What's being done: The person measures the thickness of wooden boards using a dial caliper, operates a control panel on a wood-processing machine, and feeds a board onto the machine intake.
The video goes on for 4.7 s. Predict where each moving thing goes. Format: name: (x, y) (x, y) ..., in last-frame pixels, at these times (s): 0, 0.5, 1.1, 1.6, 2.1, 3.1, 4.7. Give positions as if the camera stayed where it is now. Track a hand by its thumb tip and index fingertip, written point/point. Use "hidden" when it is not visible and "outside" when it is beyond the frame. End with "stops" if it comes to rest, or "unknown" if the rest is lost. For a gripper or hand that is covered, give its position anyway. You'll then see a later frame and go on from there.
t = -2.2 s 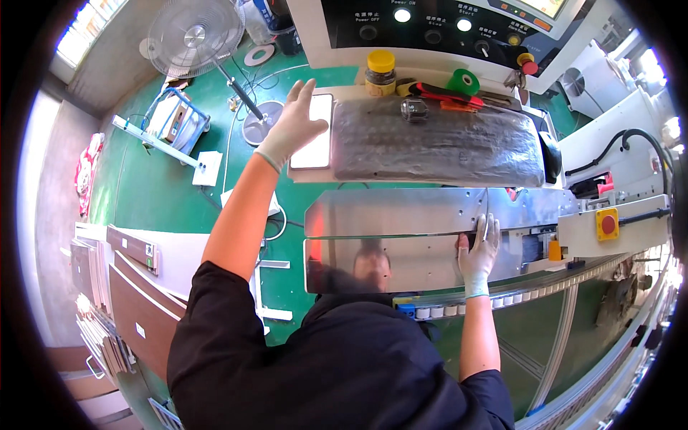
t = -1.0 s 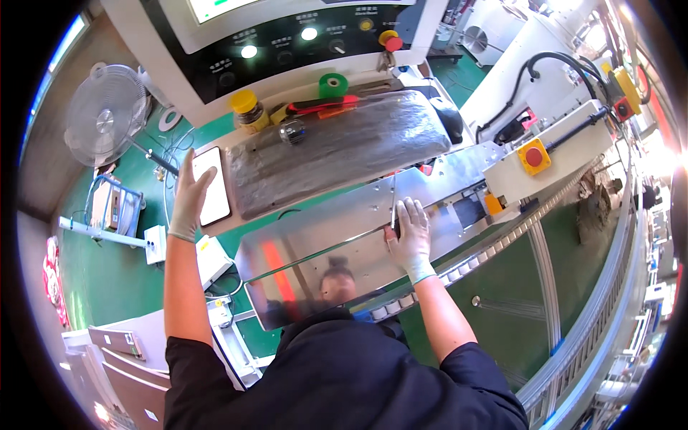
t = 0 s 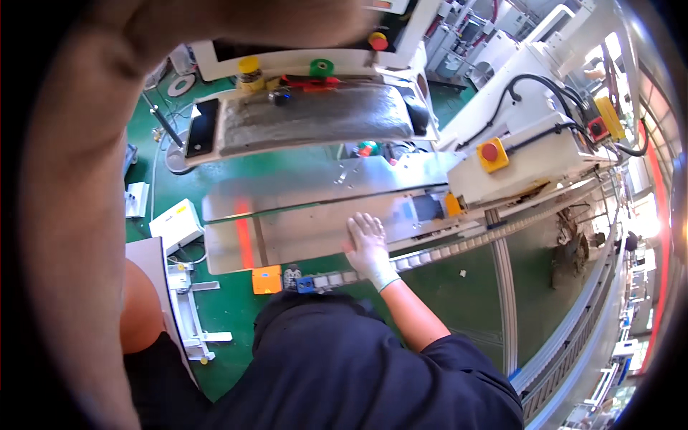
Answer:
brown wooden board with white label: (90, 340) (90, 340) (90, 340) (90, 340) (96, 348) (147, 359) (353, 328)
right hand: (346, 243)/(352, 218) (348, 254)/(353, 229) (353, 249)/(356, 229) (311, 275)/(309, 259) (131, 322)/(121, 301) (238, 342)/(237, 333) (405, 388)/(394, 372)

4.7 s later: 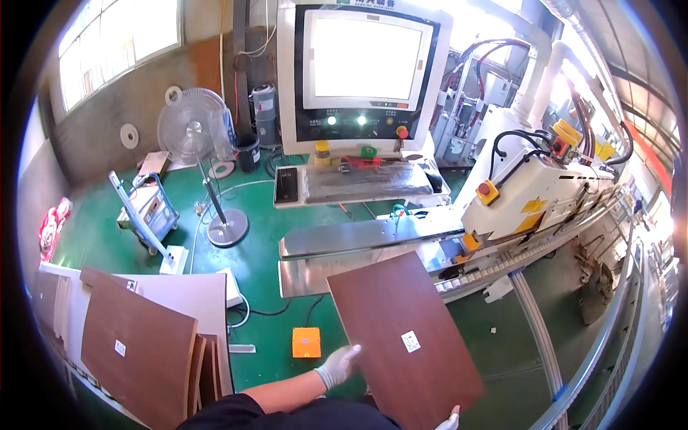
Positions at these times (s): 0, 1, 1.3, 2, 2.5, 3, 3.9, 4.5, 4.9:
brown wooden board with white label: (406, 339) (410, 320) (408, 311) (407, 306) (418, 303) (445, 294) (486, 282) (519, 272) (519, 272)
left hand: (358, 347)/(365, 346) (350, 292)/(347, 268) (351, 282)/(345, 259) (348, 280)/(341, 256) (346, 279)/(341, 256) (339, 281)/(336, 261) (332, 283)/(333, 263) (336, 303)/(328, 286) (243, 379)/(229, 370)
right hand: (457, 403)/(444, 395) (444, 401)/(427, 393) (443, 395)/(425, 387) (430, 402)/(416, 396) (430, 402)/(417, 397) (452, 394)/(440, 393) (502, 364)/(495, 365) (524, 345)/(520, 346) (440, 328)/(429, 330)

